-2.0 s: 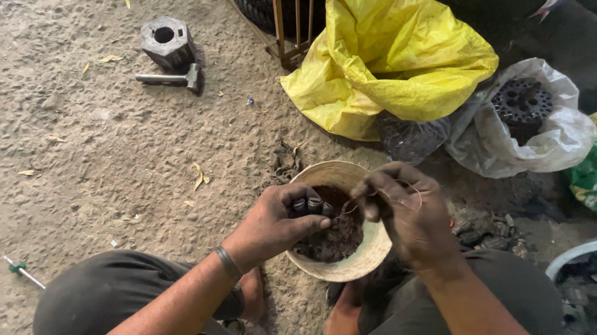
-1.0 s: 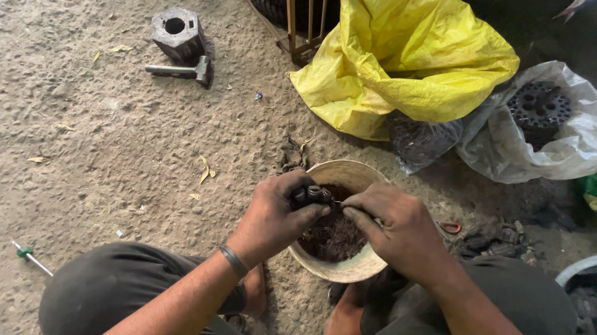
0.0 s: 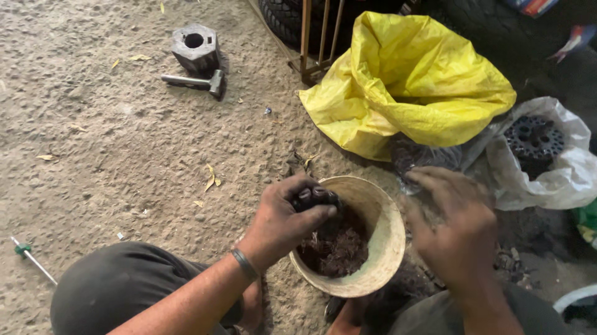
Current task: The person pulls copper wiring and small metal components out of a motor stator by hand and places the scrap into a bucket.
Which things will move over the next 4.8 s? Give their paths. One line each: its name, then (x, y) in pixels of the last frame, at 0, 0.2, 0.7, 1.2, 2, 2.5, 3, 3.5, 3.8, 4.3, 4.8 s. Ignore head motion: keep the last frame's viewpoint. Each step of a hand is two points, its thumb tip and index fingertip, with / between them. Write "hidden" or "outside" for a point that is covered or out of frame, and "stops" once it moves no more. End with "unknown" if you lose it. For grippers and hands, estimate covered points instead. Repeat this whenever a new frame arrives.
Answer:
black motor stator: (316, 204) (327, 216) (321, 205) (334, 223) (338, 226) (339, 225) (327, 214) (330, 228) (328, 211) (345, 217) (356, 230)
thin tangled copper wire: (317, 243) (333, 239) (370, 230) (386, 207) (372, 212) (393, 200) (356, 221) (387, 210) (385, 206) (381, 200) hidden
left hand: (329, 214)/(322, 204) (345, 224)/(339, 211) (341, 217)/(331, 205) (349, 234)/(347, 216) (351, 233)/(350, 215) (354, 239)/(348, 223) (342, 224)/(335, 210) (347, 234)/(342, 215) (343, 223)/(338, 201) (352, 227)/(349, 209) (369, 245)/(363, 223)
right hand: (407, 202)/(417, 181) (359, 240)/(353, 210) (381, 231)/(380, 225) (405, 206)/(405, 201) (383, 214)/(381, 210) (405, 202)/(402, 199) (368, 229)/(366, 221) (403, 213)/(400, 212) (380, 218)/(382, 197) (393, 206)/(391, 199) (413, 195)/(414, 191)

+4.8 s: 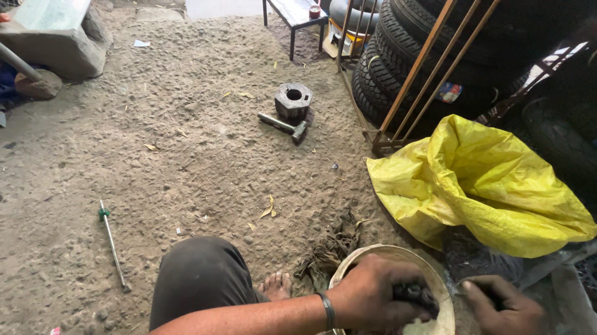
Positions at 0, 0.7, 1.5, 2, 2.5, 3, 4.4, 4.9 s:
black motor stator: (414, 298) (412, 281) (420, 298) (410, 270) (399, 262) (409, 284) (419, 310) (402, 272)
left hand: (425, 318)/(423, 294) (419, 295)/(412, 278) (422, 316)/(426, 293) (420, 287)/(412, 271) (411, 274)/(407, 263) (419, 299)/(418, 282) (422, 323)/(427, 302) (414, 288)/(408, 274)
right hand: (466, 290)/(467, 287) (447, 293)/(447, 288) (474, 290)/(478, 274) (440, 298)/(440, 291) (460, 296)/(467, 296) (434, 295)/(435, 277) (465, 295)/(465, 290) (429, 303)/(429, 289)

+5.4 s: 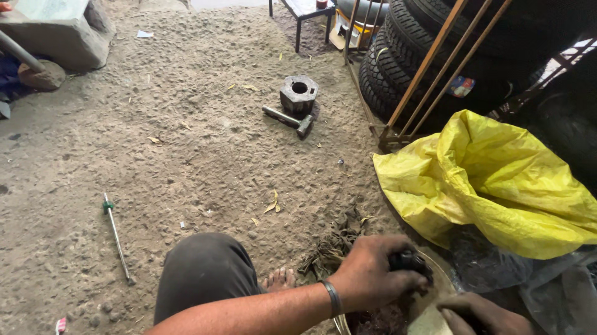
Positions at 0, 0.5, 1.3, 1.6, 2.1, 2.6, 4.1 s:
black motor stator: (409, 266) (416, 294) (405, 270) (407, 264) (404, 278) (391, 266) (384, 259)
thin tangled copper wire: hidden hidden hidden hidden hidden (419, 290) (446, 295)
left hand: (423, 285)/(415, 268) (425, 313)/(428, 289) (420, 283)/(416, 265) (419, 286)/(416, 268) (414, 295)/(416, 279) (408, 282)/(404, 269) (401, 273)/(395, 261)
right hand: (445, 308)/(444, 301) (456, 294)/(458, 282) (439, 292)/(442, 283) (439, 304)/(438, 295) (460, 286)/(460, 280) (428, 304)/(429, 290) (456, 300)/(458, 297)

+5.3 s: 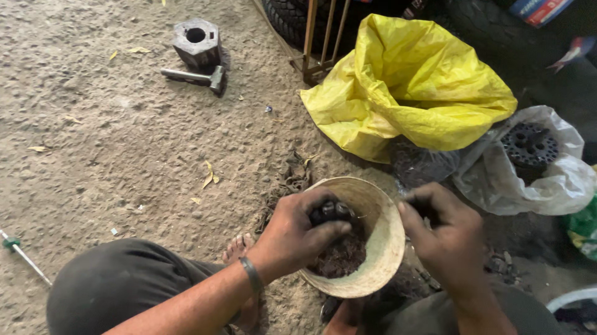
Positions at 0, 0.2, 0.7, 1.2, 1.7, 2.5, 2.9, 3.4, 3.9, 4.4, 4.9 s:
black motor stator: (331, 214) (327, 209) (315, 204) (268, 158) (249, 158) (225, 204) stops
thin tangled copper wire: (382, 210) (383, 205) (390, 204) (318, 242) (321, 225) (327, 174) hidden hidden hidden (338, 166) (377, 206)
left hand: (346, 226)/(341, 209) (345, 224)/(341, 208) (329, 208)/(323, 199) (277, 152)/(275, 151) (253, 154)/(245, 156) (301, 155)/(321, 160) (341, 224)/(346, 219) (345, 229)/(338, 222) (337, 194)/(336, 187) (332, 173)/(339, 161) (361, 212)/(375, 209)
right hand: (400, 208)/(404, 204) (392, 206)/(397, 198) (400, 209)/(402, 198) (347, 255)/(342, 248) (389, 216)/(391, 205) (349, 217)/(347, 218) (409, 195)/(412, 188) (370, 222)/(368, 209) (361, 231)/(349, 216) (322, 257)/(315, 241) (332, 244)/(331, 227)

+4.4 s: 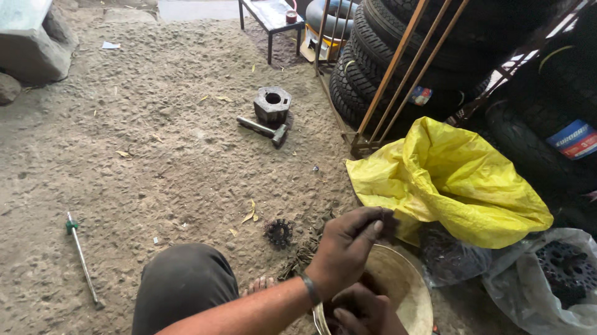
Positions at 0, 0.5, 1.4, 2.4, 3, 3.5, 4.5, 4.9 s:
black motor stator: (278, 234) (278, 234) (278, 234) (278, 234) (278, 234) (275, 229) (353, 208) (384, 257)
thin tangled copper wire: (386, 226) (413, 275) (397, 294) (419, 279) hidden hidden hidden hidden
left hand: (380, 230)/(387, 222) (402, 271)/(415, 272) (373, 309)/(371, 307) (406, 295)/(411, 289) (331, 194)/(326, 193) (270, 225)/(267, 212) (341, 202)/(339, 195) (377, 261)/(374, 214)
right hand: (343, 316)/(340, 297) (357, 304)/(358, 287) (406, 285)/(410, 270) (426, 287)/(418, 276) (467, 291)/(439, 286) (410, 287)/(421, 256) (398, 259)/(404, 241) (389, 259)/(386, 254)

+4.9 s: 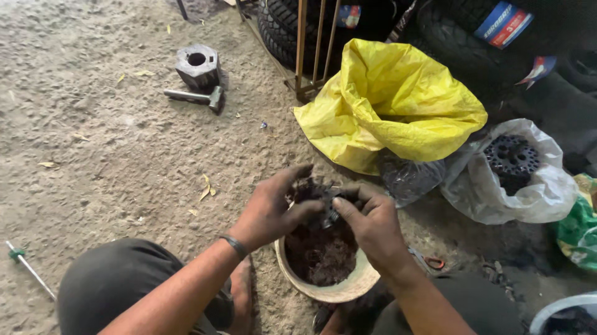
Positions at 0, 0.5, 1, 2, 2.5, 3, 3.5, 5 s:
left hand: (320, 208)/(310, 163) (317, 198)/(332, 213) (323, 208)/(334, 208) (317, 198)/(319, 206) (321, 207)/(319, 197) (321, 213)/(321, 189) (319, 209)/(320, 198) (324, 218)/(313, 206)
right hand: (334, 201)/(332, 197) (353, 203)/(349, 187) (349, 204)/(347, 195) (354, 204)/(351, 200) (359, 198)/(361, 189) (349, 211)/(342, 209) (353, 214)/(347, 205) (337, 218)/(337, 212)

